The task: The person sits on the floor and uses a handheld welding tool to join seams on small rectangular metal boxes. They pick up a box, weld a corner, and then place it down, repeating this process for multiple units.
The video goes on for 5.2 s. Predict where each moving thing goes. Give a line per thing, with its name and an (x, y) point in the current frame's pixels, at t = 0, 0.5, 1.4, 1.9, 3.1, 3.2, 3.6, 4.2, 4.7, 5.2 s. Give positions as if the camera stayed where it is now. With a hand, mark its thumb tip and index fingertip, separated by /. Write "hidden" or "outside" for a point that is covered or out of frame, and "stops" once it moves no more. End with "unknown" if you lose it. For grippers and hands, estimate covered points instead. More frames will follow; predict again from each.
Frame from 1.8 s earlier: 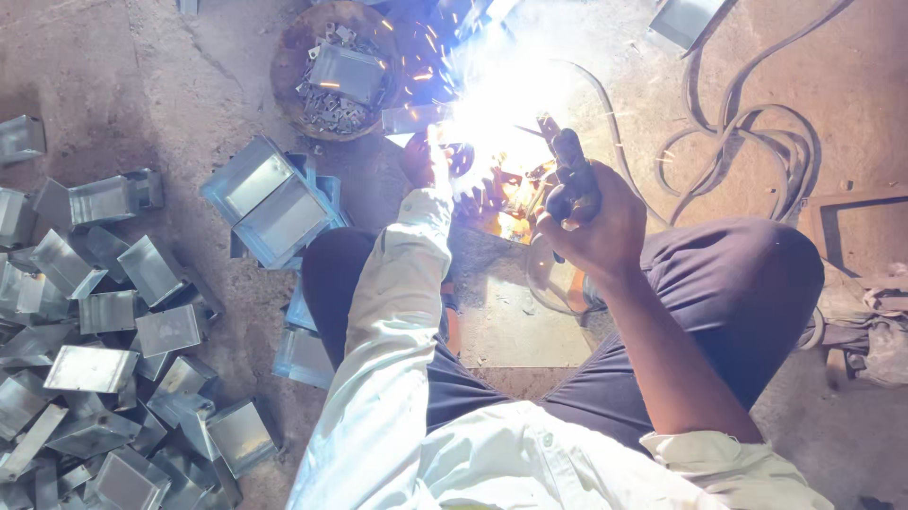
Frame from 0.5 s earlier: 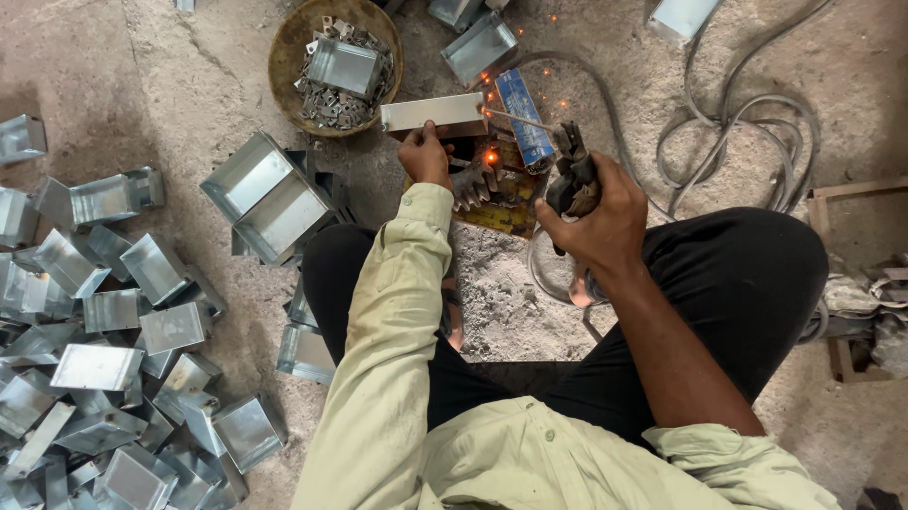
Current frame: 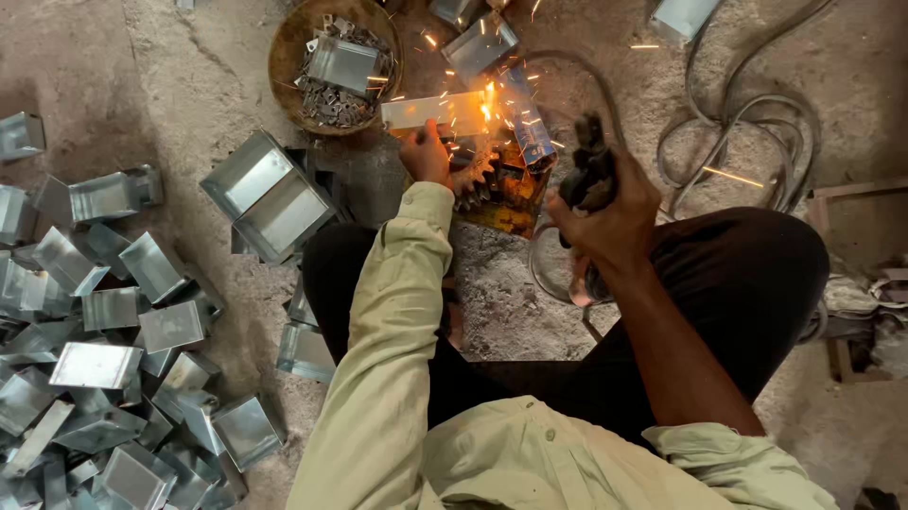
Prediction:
handheld welding electrode holder: (589, 167) (593, 169) (580, 172) (573, 176) (573, 181) (571, 178) (571, 177) (587, 175) (580, 180) (571, 183)
small rectangular metal box: (434, 116) (435, 120) (443, 144) (445, 154) (445, 154) (445, 154) (445, 154) (447, 138) (431, 122) (426, 127)
left hand: (430, 120)/(441, 128) (427, 124)/(436, 126) (436, 135)/(442, 120) (427, 127)/(420, 113) (390, 119)/(384, 112) (391, 120)/(384, 111) (394, 118)/(385, 111) (464, 151)/(444, 113) (421, 124)/(423, 122) (419, 128)/(421, 125)
right hand: (552, 193)/(582, 157) (555, 193)/(598, 153) (546, 197)/(589, 157) (544, 201)/(580, 158) (543, 206)/(573, 169) (543, 205)/(570, 174) (546, 207)/(567, 161) (552, 197)/(591, 155) (551, 204)/(584, 165) (541, 210)/(579, 168)

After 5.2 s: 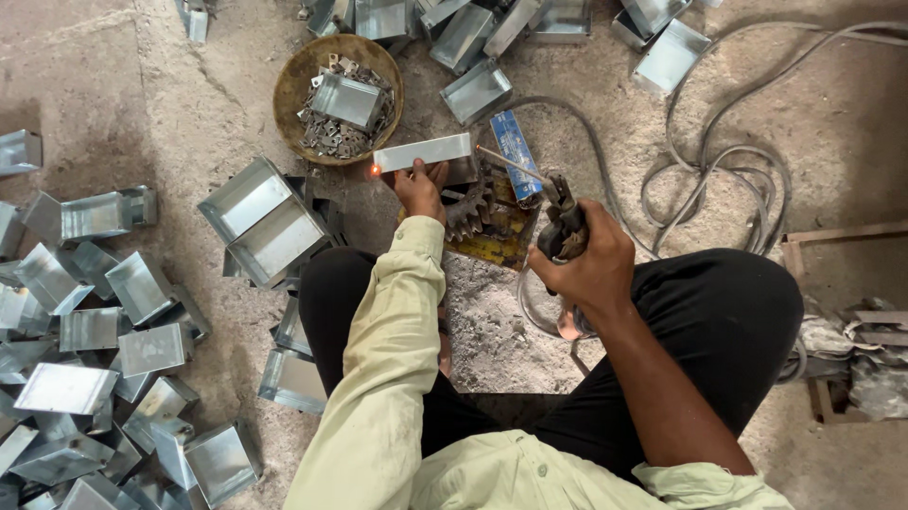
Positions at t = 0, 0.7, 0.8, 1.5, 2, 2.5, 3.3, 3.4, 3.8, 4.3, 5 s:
handheld welding electrode holder: (563, 221) (566, 213) (579, 214) (575, 211) (576, 206) (586, 203) (586, 196) (603, 196) (611, 199) (608, 186) (649, 195)
small rectangular metal box: (424, 159) (432, 155) (435, 158) (432, 157) (427, 155) (430, 154) (433, 155) (433, 155) (438, 153) (368, 146) outside
left hand: (417, 160)/(419, 156) (431, 157)/(439, 167) (431, 158)/(439, 167) (428, 157)/(438, 170) (427, 152)/(439, 164) (428, 154)/(440, 168) (429, 155)/(440, 166) (429, 157)/(440, 167) (435, 154)/(444, 155) (341, 149)/(347, 143) (311, 385)/(288, 407)
right hand: (535, 245)/(571, 207) (541, 238)/(571, 214) (547, 233)/(578, 206) (549, 233)/(577, 205) (550, 229)/(572, 201) (555, 225)/(584, 195) (556, 220)/(587, 193) (566, 215)/(601, 188) (575, 214)/(610, 191) (578, 206)/(612, 187) (666, 168)/(640, 171)

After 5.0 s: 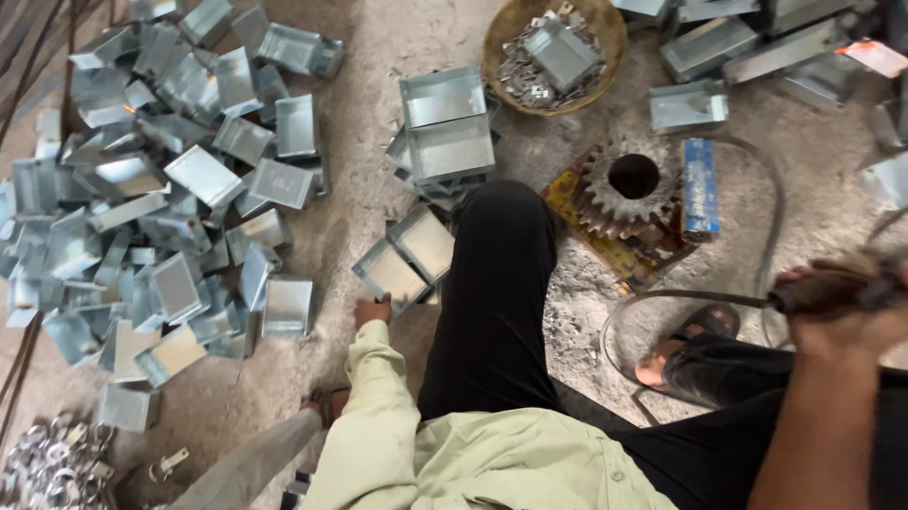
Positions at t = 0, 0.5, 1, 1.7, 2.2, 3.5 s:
handheld welding electrode holder: (837, 290) (814, 282) (849, 256) (801, 235) stops
small rectangular metal box: (389, 275) (372, 287) (597, 89) (651, 154) stops
left hand: (389, 285)/(360, 292) (349, 286)/(340, 292) (551, 115)/(555, 91) (624, 160)/(631, 138) (629, 145)/(625, 131) (622, 149)/(631, 128)
right hand: (877, 273)/(842, 263) (845, 265)/(803, 266) (794, 253)/(886, 253) (742, 255)/(846, 224) (748, 257)/(844, 226) (758, 256)/(848, 230)

